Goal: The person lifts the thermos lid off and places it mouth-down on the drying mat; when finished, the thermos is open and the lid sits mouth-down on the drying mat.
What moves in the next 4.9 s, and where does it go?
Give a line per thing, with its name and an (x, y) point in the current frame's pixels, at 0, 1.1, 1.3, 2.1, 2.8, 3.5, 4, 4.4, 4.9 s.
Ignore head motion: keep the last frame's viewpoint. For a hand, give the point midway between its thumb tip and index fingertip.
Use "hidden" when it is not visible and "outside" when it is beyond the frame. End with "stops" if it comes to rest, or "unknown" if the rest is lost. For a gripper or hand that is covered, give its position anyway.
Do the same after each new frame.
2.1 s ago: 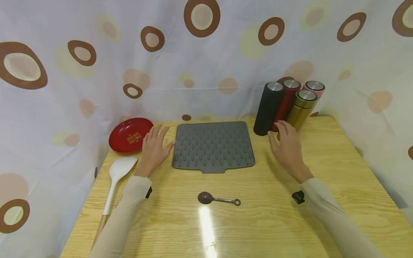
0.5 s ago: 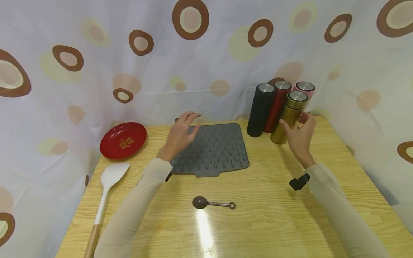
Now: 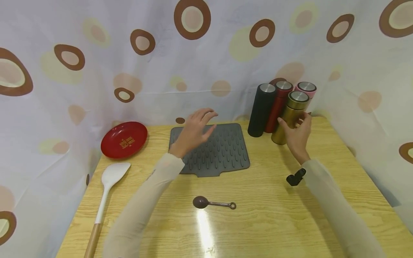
gold thermos body: (287, 124) (257, 134) (256, 137) (258, 138) (259, 138) (251, 140) (250, 143) (249, 144) (246, 146)
gold thermos lid: (298, 100) (243, 124) (243, 129) (225, 140) (227, 142) (220, 144) (217, 144) (219, 144) (213, 147)
left hand: (222, 121) (251, 132) (250, 138) (233, 137) (231, 148) (226, 145) (222, 142) (222, 153) (222, 145)
right hand: (290, 115) (256, 133) (252, 137) (246, 141) (247, 142) (241, 144) (239, 145) (239, 146) (235, 148)

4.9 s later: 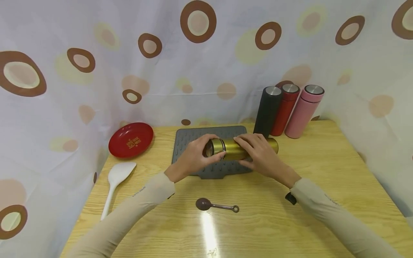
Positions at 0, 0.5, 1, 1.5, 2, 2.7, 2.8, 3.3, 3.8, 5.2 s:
gold thermos body: (249, 148) (253, 148) (250, 148) (253, 148) (252, 146) (250, 137) (256, 133) (286, 128) stops
gold thermos lid: (216, 149) (222, 148) (218, 150) (216, 146) (222, 144) (200, 134) (195, 134) (184, 134) (185, 135) (188, 136)
left hand: (226, 147) (230, 155) (226, 147) (226, 144) (227, 147) (208, 134) (204, 133) (194, 133) (192, 134) (196, 138)
right hand: (239, 151) (242, 149) (241, 151) (242, 149) (244, 147) (255, 139) (260, 135) (287, 122) stops

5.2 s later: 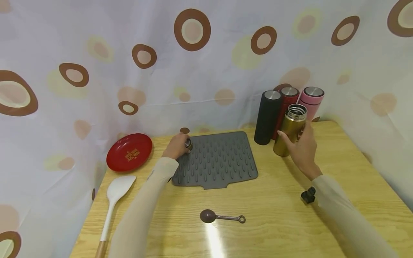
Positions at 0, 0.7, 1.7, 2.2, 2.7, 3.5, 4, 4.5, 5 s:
pink thermos body: (310, 111) (310, 111) (310, 111) (302, 115) (304, 122) (301, 104) hidden (236, 150) (231, 158)
pink thermos lid: (313, 95) (313, 95) (313, 95) (312, 95) (316, 92) (318, 66) (261, 101) (229, 138) (221, 153)
left hand: (196, 146) (196, 144) (195, 144) (195, 144) (198, 141) (200, 133) (203, 131) (216, 137) (230, 158)
right hand: (291, 127) (291, 126) (314, 111) (307, 114) (311, 112) (324, 93) (287, 117) (261, 143) (249, 153)

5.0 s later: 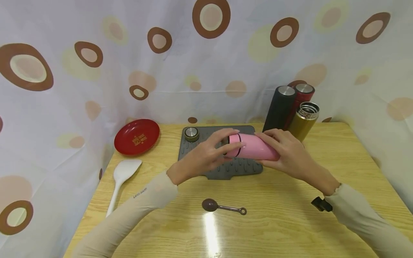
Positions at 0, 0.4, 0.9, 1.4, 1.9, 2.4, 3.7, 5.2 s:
pink thermos lid: (234, 145) (229, 148) (224, 150) (225, 151) (222, 151) (231, 138) (231, 143) (228, 142)
left hand: (239, 151) (236, 148) (238, 148) (232, 155) (232, 145) (231, 148) (237, 142) (231, 139)
right hand: (260, 148) (255, 150) (253, 151) (252, 152) (250, 152) (256, 144) (261, 148) (260, 147)

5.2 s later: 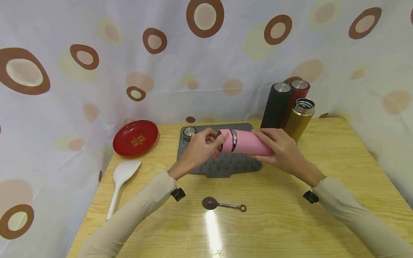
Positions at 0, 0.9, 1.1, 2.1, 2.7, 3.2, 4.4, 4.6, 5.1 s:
pink thermos body: (256, 143) (255, 142) (255, 142) (255, 139) (294, 132) (330, 123) (326, 119) stops
pink thermos lid: (225, 140) (227, 138) (225, 139) (224, 133) (202, 128) (209, 136) (214, 134) stops
left hand: (228, 137) (230, 141) (229, 137) (230, 131) (210, 126) (217, 134) (221, 133) stops
right hand: (257, 144) (256, 143) (256, 144) (258, 141) (293, 130) (330, 119) (325, 115) stops

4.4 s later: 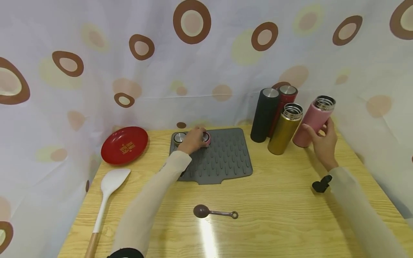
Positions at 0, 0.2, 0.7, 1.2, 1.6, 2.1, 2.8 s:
red thermos: (285, 100) (285, 100) (285, 100) (285, 100) (285, 100) (283, 103) (298, 74)
right hand: (313, 119) (313, 118) (313, 118) (326, 100) (311, 79) (282, 99) (298, 70)

